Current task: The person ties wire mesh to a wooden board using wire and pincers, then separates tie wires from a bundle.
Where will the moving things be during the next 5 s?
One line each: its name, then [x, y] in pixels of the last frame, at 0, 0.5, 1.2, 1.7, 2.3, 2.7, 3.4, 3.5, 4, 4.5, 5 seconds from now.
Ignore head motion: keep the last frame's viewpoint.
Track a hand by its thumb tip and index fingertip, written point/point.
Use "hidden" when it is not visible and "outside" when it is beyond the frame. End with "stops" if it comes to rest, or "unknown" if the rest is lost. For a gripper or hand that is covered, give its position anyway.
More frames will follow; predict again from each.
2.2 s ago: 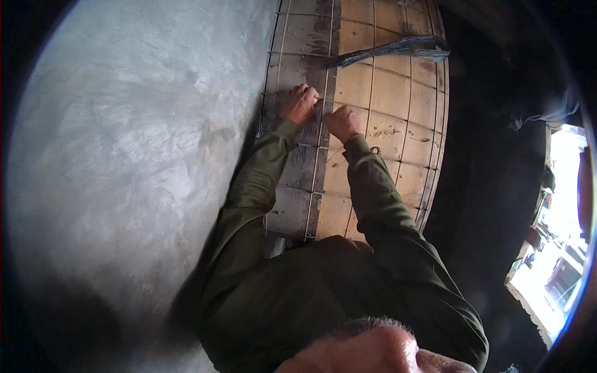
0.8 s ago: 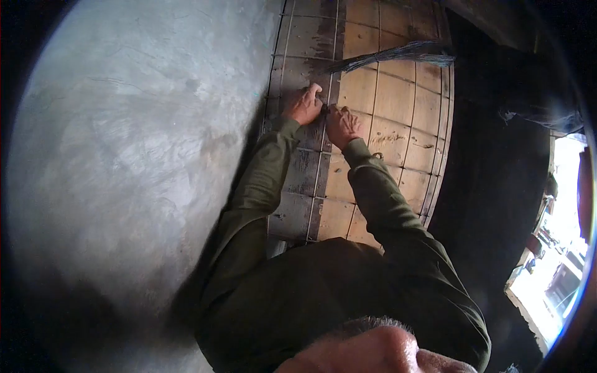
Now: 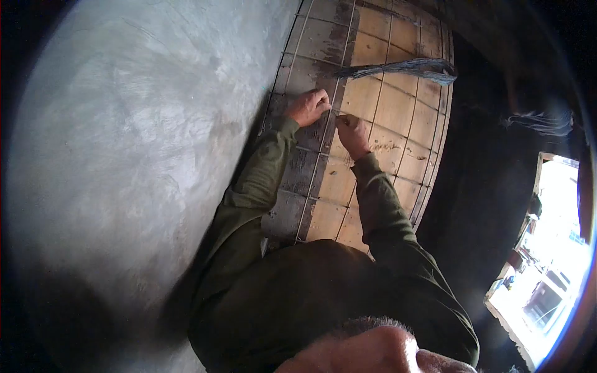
long metal pincers: [377, 165] [377, 165] [377, 165] [377, 165] [377, 165] [377, 165] [376, 190] [379, 189] [382, 156] [370, 111] [356, 102]
left hand: [332, 106]/[324, 101] [333, 112]/[329, 105] [331, 109]/[331, 92] [336, 109]/[333, 91] [311, 174]/[305, 159] [299, 219]/[293, 207] [355, 118]/[340, 114] [356, 123]/[340, 122] [356, 134]/[342, 124] [361, 130]/[354, 122] [368, 129]/[360, 126]
right hand: [339, 119]/[339, 116] [351, 129]/[346, 129] [336, 101]/[338, 98] [344, 128]/[352, 124] [449, 248]/[453, 219] [421, 226]/[431, 209] [372, 202]/[384, 194] [377, 200]/[386, 194] [389, 161]/[384, 157] [384, 121]/[375, 109] [375, 100]/[362, 96]

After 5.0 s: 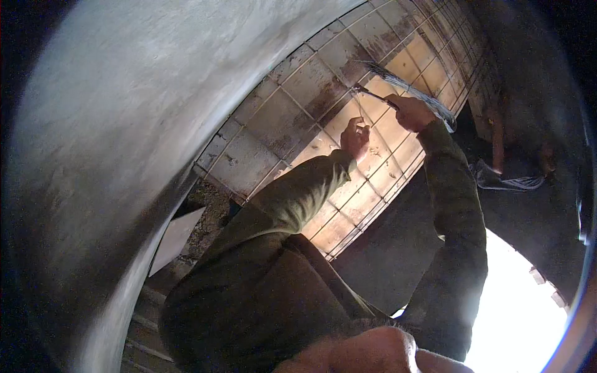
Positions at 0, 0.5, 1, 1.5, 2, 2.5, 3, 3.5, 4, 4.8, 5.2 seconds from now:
long metal pincers: [382, 100] [384, 116] [380, 99] [376, 99] [377, 102] [380, 103] [386, 101] [390, 100] [389, 103] [389, 105] [386, 107]
left hand: [368, 127]/[362, 121] [367, 128]/[362, 121] [370, 128]/[364, 121] [372, 130]/[365, 123] [372, 129]/[367, 124] [373, 129]/[369, 126] [376, 119]/[383, 90] [391, 106]/[388, 97] [389, 107]/[386, 94] [387, 104]/[385, 99] [383, 110]/[385, 101]
right hand: [399, 109]/[389, 98] [394, 132]/[383, 113] [402, 113]/[384, 97] [394, 110]/[379, 98] [393, 112]/[381, 98] [390, 121]/[390, 106] [399, 124]/[400, 116] [396, 105]/[408, 98] [396, 109]/[407, 99] [400, 115]/[408, 103] [400, 118]/[406, 110]

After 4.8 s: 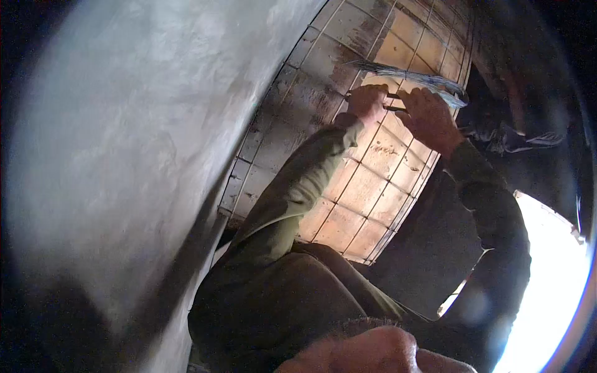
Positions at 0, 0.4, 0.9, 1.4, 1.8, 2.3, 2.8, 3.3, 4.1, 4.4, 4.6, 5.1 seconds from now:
long metal pincers: [388, 102] [387, 104] [389, 104] [385, 116] [387, 111] [385, 116] [384, 117] [384, 119] [382, 124] stops
left hand: [386, 100]/[382, 96] [385, 108]/[383, 98] [385, 101]/[384, 97] [384, 108]/[385, 99] [385, 108]/[380, 105] [384, 114]/[385, 106] [382, 110]/[381, 104] [379, 116]/[380, 112] [376, 119]/[379, 114] [371, 119]/[384, 103] [362, 122]/[362, 126] [364, 94]/[373, 103]
right hand: [400, 114]/[405, 97] [401, 115]/[405, 104] [408, 113]/[416, 97] [400, 118]/[404, 132] [406, 125]/[414, 114] [402, 126]/[405, 126] [401, 126]/[403, 134] [401, 134]/[409, 132] [398, 132]/[400, 133] [399, 137]/[396, 144] [395, 142]/[390, 153] [395, 136]/[395, 133]

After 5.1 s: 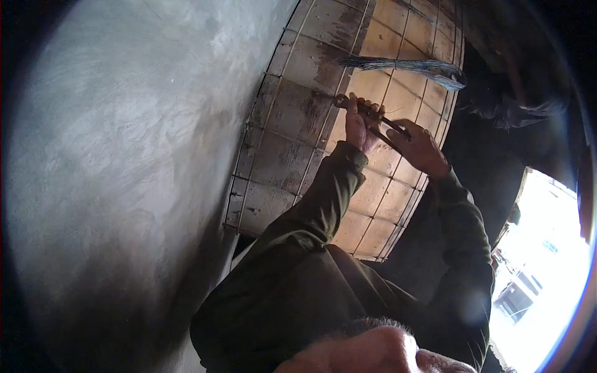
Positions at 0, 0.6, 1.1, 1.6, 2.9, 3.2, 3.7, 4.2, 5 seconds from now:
left hand: [351, 94]/[362, 101] [348, 95]/[360, 101] [350, 90]/[361, 97] [356, 92]/[362, 103] [356, 94]/[360, 96] [353, 101]/[356, 105] [355, 97]/[360, 100] [348, 112]/[352, 108] [351, 109]/[357, 105]
right hand: [389, 134]/[390, 130] [396, 133]/[395, 125] [395, 135]/[400, 116] [396, 132]/[397, 137] [398, 140]/[405, 131] [397, 141]/[397, 154] [393, 136]/[395, 137] [385, 144]/[386, 154] [392, 140]/[400, 120]

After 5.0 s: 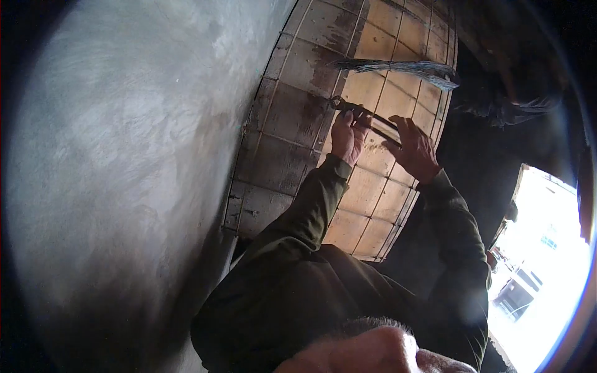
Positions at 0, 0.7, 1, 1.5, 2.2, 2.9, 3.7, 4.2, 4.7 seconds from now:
long metal pincers: [370, 120] [373, 110] [373, 110] [374, 112] [372, 123] [370, 160] [360, 189] [420, 243] [389, 202]
left hand: [347, 111]/[352, 107] [348, 104]/[352, 102] [349, 99]/[357, 97] [350, 91]/[352, 97] [348, 94]/[353, 96] [363, 144]/[368, 138] [380, 212]/[376, 207] [313, 220]/[310, 212] [369, 202]/[369, 196]
right hand: [387, 140]/[395, 120] [392, 120]/[398, 115] [390, 109]/[399, 120] [391, 123]/[398, 116] [392, 133]/[394, 133] [379, 187]/[378, 182] [387, 243]/[390, 228] [442, 283]/[458, 281] [406, 245]/[413, 231]

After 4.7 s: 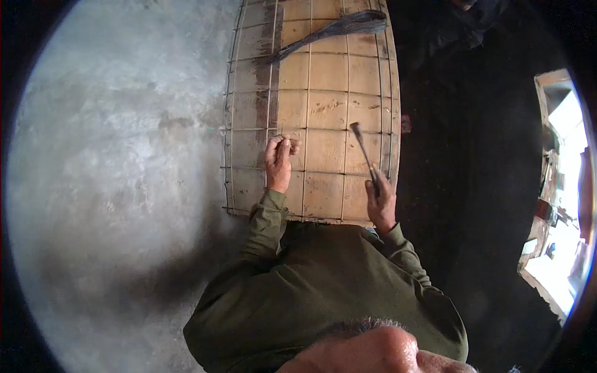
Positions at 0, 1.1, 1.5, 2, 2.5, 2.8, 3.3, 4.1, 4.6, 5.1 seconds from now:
long metal pincers: [367, 157] [339, 162] [346, 168] [353, 175] stops
short thin tie wire: [294, 140] [334, 140] [354, 131] [406, 125] [409, 102] [400, 92] [396, 86] [386, 90] stops
left hand: [286, 141]/[290, 139] [326, 136]/[331, 136] [351, 128]/[355, 128] [403, 124]/[403, 124] [377, 94]/[377, 89] [377, 92]/[376, 84] [374, 101]/[378, 85] [375, 97]/[378, 84] [379, 97]/[383, 89] [376, 100]/[378, 86]
right hand: [369, 184]/[374, 167] [339, 158]/[335, 150] [355, 157]/[352, 154] [406, 132]/[408, 127] [418, 115]/[417, 110] [413, 103]/[411, 100] [406, 88]/[403, 84] [394, 88]/[396, 89] [392, 88]/[387, 88] [394, 97]/[394, 93]

